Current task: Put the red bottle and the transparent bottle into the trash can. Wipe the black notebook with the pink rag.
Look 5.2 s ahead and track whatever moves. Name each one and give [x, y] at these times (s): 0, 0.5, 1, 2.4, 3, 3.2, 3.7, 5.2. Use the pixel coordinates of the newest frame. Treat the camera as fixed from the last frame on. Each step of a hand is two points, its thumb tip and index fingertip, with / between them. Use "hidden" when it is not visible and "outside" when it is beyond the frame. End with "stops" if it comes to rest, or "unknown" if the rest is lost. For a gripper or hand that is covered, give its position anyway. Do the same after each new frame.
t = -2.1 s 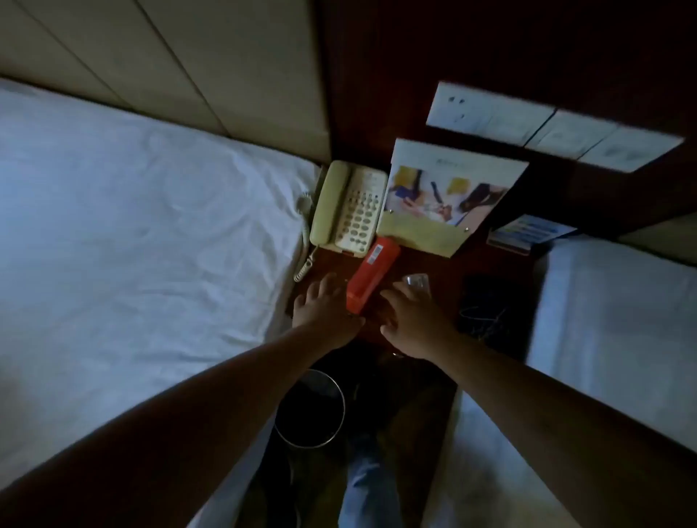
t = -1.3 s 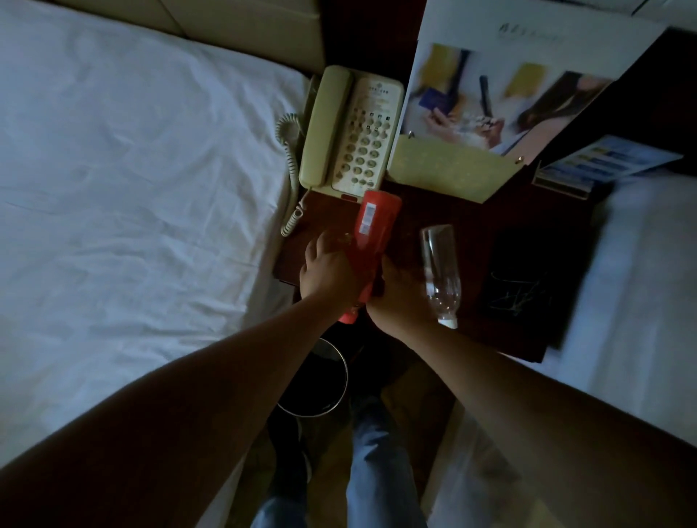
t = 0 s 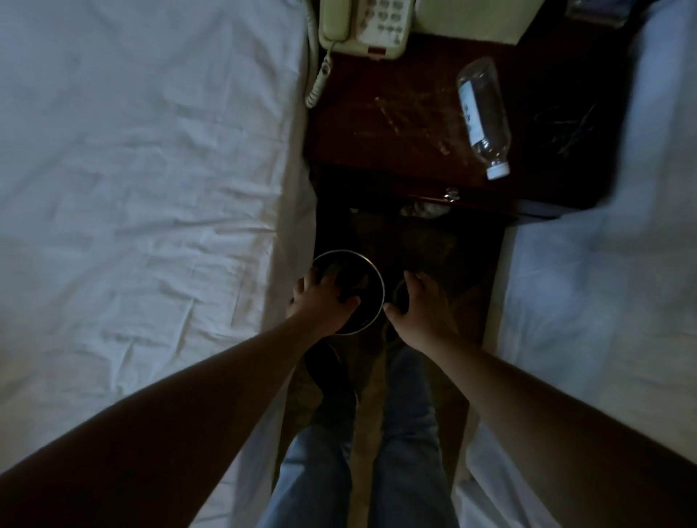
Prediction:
transparent bottle: [484, 115] [484, 115] [484, 117] [348, 289] hidden hidden hidden hidden
pink rag: hidden outside outside outside outside outside outside [623, 61]
left hand: [358, 296]/[334, 268] [481, 189]/[442, 157] [503, 128]/[470, 102] [351, 325]/[340, 277] [606, 434]/[573, 283] outside outside [574, 76]/[565, 42]
right hand: [385, 301]/[409, 268] [493, 205]/[523, 164] [486, 148]/[501, 118] [361, 332]/[381, 287] outside outside outside [638, 73]/[655, 23]

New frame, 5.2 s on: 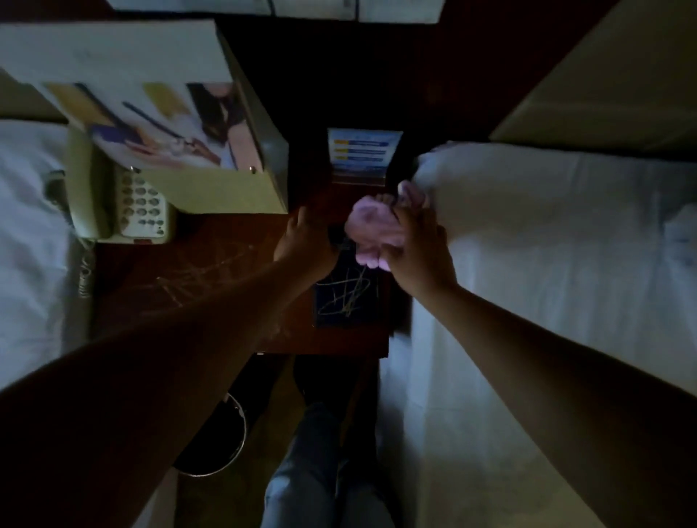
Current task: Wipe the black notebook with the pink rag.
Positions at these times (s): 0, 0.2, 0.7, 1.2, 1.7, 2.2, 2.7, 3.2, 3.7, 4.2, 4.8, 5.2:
pink rag: [381, 225] [371, 217] [370, 210] [439, 323] outside outside outside [395, 516] [432, 492] outside [457, 478] [440, 512]
black notebook: [347, 283] [345, 278] [371, 290] [410, 392] outside outside outside outside outside outside outside outside
left hand: [338, 243]/[331, 208] [353, 240]/[336, 203] [361, 258]/[349, 239] [369, 383]/[356, 358] outside/[471, 504] outside outside outside/[429, 520] [388, 524]/[399, 466] outside outside outside
right hand: [386, 245]/[391, 201] [371, 233]/[384, 196] [363, 230]/[393, 194] [448, 348]/[453, 267] outside/[438, 511] outside outside [423, 527]/[389, 507] [469, 506]/[437, 497] outside [450, 503]/[437, 465] [449, 525]/[431, 508]

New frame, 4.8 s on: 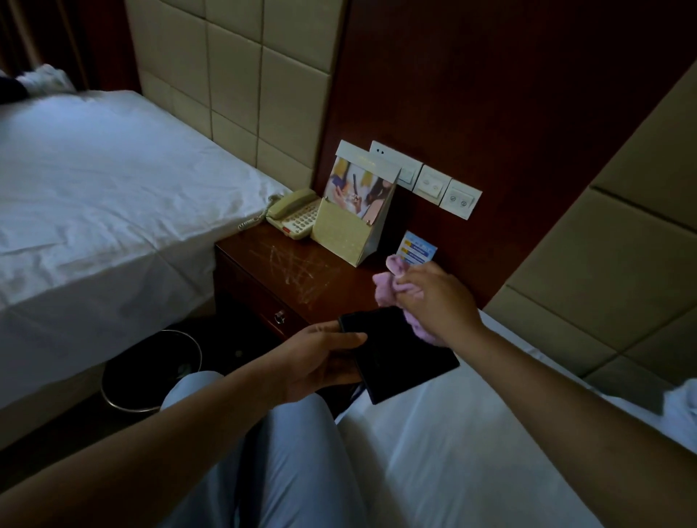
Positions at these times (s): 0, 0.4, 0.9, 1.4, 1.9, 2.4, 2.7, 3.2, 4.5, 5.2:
pink rag: [400, 292] [385, 291] [370, 314] [382, 310] [404, 314] [395, 318] [421, 309] [365, 300] [427, 329] [392, 280]
black notebook: [397, 351] [395, 348] [368, 354] [361, 346] [365, 332] [353, 322] [365, 329] [361, 345] [370, 310] [387, 338]
left hand: [359, 341]/[371, 328] [360, 336]/[372, 322] [344, 337]/[353, 325] [339, 335]/[347, 323] [344, 331]/[351, 319] [333, 325]/[340, 312] [338, 328]/[347, 312] [343, 335]/[352, 319] [340, 322]/[348, 309] [354, 331]/[363, 315]
right hand: [392, 288]/[393, 283] [387, 293]/[381, 290] [378, 327]/[367, 323] [391, 328]/[382, 324] [407, 334]/[401, 324] [403, 343]/[393, 333] [423, 321]/[418, 316] [374, 311]/[362, 303] [432, 301]/[434, 289] [384, 266]/[369, 258]

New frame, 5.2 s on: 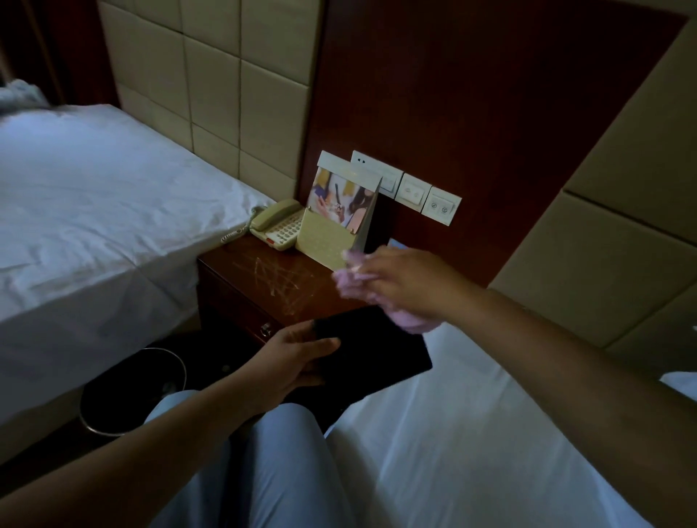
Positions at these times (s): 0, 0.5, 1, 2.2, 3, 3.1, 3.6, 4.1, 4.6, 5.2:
pink rag: [374, 290] [401, 326] [408, 353] [339, 339] [359, 318] [376, 322] [369, 314] [339, 331] [314, 333] [399, 315]
black notebook: [370, 348] [357, 361] [341, 356] [373, 390] [364, 358] [362, 352] [360, 344] [326, 313] [333, 309] [334, 325]
left hand: [337, 342]/[346, 326] [334, 352]/[342, 330] [324, 350]/[334, 327] [330, 360]/[342, 331] [334, 372]/[349, 318] [332, 366]/[347, 313] [333, 354]/[346, 302] [321, 341]/[332, 302] [295, 300]/[327, 314] [298, 323]/[311, 312]
right hand: [365, 276]/[350, 268] [386, 296]/[380, 294] [378, 349]/[379, 332] [332, 330]/[325, 313] [347, 296]/[346, 275] [367, 294]/[364, 277] [359, 287]/[355, 273] [344, 328]/[331, 310] [317, 359]/[310, 346] [393, 286]/[388, 289]

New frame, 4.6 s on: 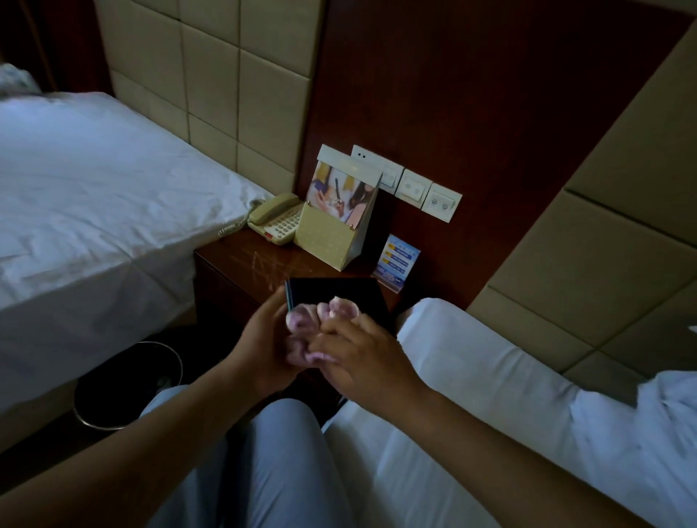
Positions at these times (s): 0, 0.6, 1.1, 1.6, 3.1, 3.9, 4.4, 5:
pink rag: [316, 329] [400, 312] [424, 341] [363, 303] [390, 349] [415, 410] [483, 380] [492, 377]
black notebook: [335, 305] [334, 321] [357, 334] [383, 369] [332, 336] [355, 336] [392, 408] [438, 424]
left hand: [297, 296]/[329, 310] [300, 319]/[312, 308] [322, 323]/[332, 312] [361, 341]/[369, 329] [307, 329]/[316, 328] [344, 354]/[344, 338] [389, 408]/[384, 392] [444, 396]/[431, 383]
right hand: [319, 355]/[311, 342] [395, 283]/[390, 286] [419, 310]/[413, 312] [350, 283]/[343, 282] [394, 381]/[385, 339] [396, 356]/[394, 359] [480, 344]/[480, 343] [491, 340]/[491, 339]

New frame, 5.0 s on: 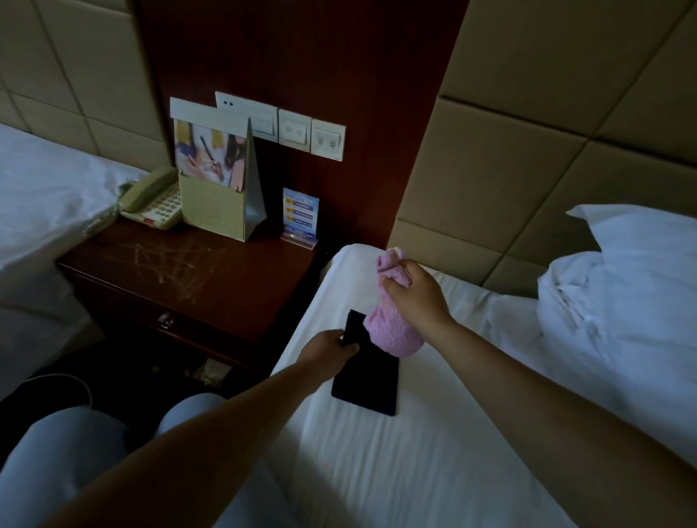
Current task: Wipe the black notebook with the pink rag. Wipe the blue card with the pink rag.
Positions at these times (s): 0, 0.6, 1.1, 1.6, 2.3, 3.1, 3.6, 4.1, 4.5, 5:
pink rag: [392, 311] [337, 267] [306, 251] [307, 261] [213, 227] [209, 207] [255, 236] [208, 216] [221, 219] [248, 246]
blue card in clear stand: [300, 218] [300, 218] [301, 216] [264, 260] [209, 305] [216, 296] [215, 272] [198, 259] [213, 277] [223, 280]
left hand: [356, 343]/[346, 332] [297, 260]/[288, 230] [290, 211]/[287, 212] [251, 256]/[259, 244] [191, 260]/[215, 239] [202, 253]/[219, 244] [194, 259]/[216, 233] [186, 237]/[205, 217] [177, 225]/[199, 234] [164, 271]/[197, 247]
right hand: [384, 275]/[386, 273] [323, 236]/[338, 222] [296, 224]/[305, 221] [291, 235]/[312, 219] [185, 229]/[201, 204] [176, 201]/[186, 186] [237, 195]/[237, 190] [182, 187]/[195, 192] [205, 203]/[201, 194] [220, 225]/[220, 225]

